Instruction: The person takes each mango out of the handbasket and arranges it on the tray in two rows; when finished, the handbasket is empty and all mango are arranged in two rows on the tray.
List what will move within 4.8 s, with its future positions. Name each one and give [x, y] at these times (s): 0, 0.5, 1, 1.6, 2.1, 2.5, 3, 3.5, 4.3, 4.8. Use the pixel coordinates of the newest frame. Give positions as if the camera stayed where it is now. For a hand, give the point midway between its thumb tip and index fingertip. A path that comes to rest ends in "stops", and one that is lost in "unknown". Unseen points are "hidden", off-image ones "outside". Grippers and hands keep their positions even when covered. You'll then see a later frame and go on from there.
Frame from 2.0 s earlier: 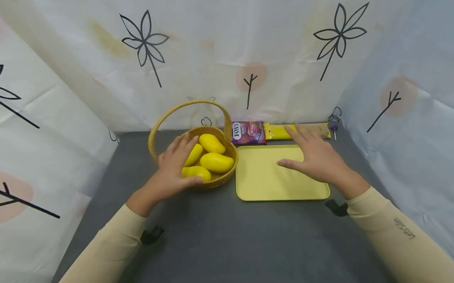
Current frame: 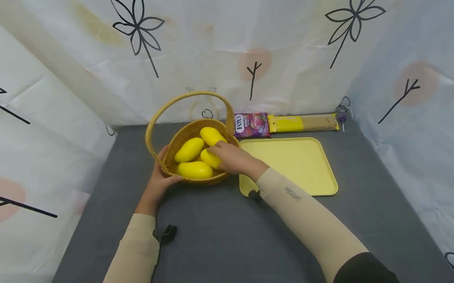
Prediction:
yellow mango: [212, 159] [211, 158] [217, 149] [241, 143] [261, 145] [263, 147] stops
right hand: [209, 158] [208, 157] [214, 148] [241, 142] [261, 143] [262, 143] [263, 145] [263, 144] [271, 133] [263, 131]

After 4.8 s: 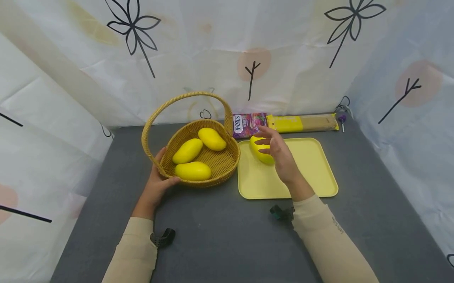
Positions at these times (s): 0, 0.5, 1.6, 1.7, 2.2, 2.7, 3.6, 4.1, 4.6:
yellow mango: [192, 171] [192, 171] [191, 171] [192, 171] [192, 171] [192, 170] [202, 163] [219, 167] [239, 175]
right hand: [262, 132] [233, 149] [187, 170] [188, 172] [189, 172] [191, 169] [200, 164] [217, 169] [237, 177]

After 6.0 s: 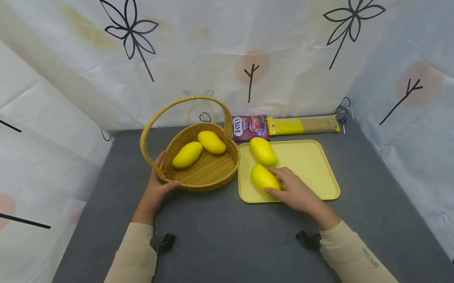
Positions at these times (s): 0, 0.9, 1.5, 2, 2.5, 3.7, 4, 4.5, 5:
right hand: [266, 179] [265, 178] [267, 178] [267, 178] [270, 171] [242, 156] [223, 156] [205, 149] [199, 141]

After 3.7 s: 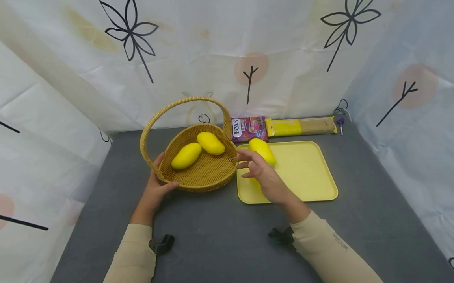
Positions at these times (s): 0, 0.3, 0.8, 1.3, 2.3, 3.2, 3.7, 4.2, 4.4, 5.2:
yellow mango: [211, 143] [211, 143] [211, 143] [208, 143] [203, 144] [199, 146] [197, 143] [195, 139] [198, 139] [232, 146]
right hand: [241, 156] [223, 157] [204, 150] [199, 141] [200, 145] [202, 151] [199, 146] [198, 141] [200, 141] [234, 150]

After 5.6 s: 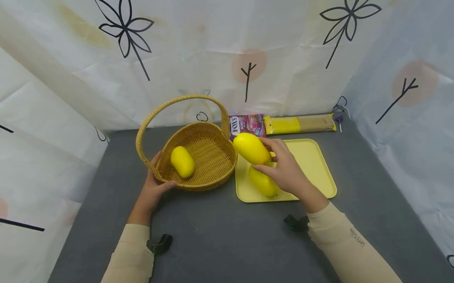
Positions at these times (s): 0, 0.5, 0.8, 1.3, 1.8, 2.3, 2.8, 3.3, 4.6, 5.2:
yellow mango: [253, 149] [273, 150] [283, 147] [290, 146] stops
right hand: [256, 153] [276, 154] [287, 149] [294, 147] [294, 149] [294, 149] [294, 150] [295, 150] [276, 143] [220, 162]

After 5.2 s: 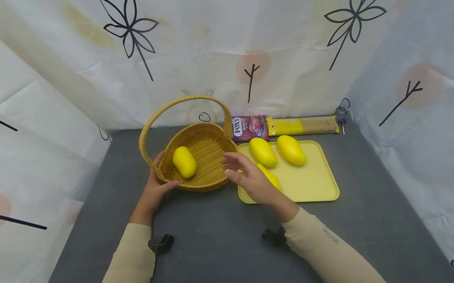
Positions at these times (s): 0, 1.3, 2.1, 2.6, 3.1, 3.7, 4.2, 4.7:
yellow mango: [184, 162] [184, 160] [183, 165] [179, 157] [189, 157] [219, 161] [253, 159] [280, 163]
right hand: [222, 163] [182, 159] [180, 166] [178, 158] [188, 158] [217, 162] [252, 161] [280, 164]

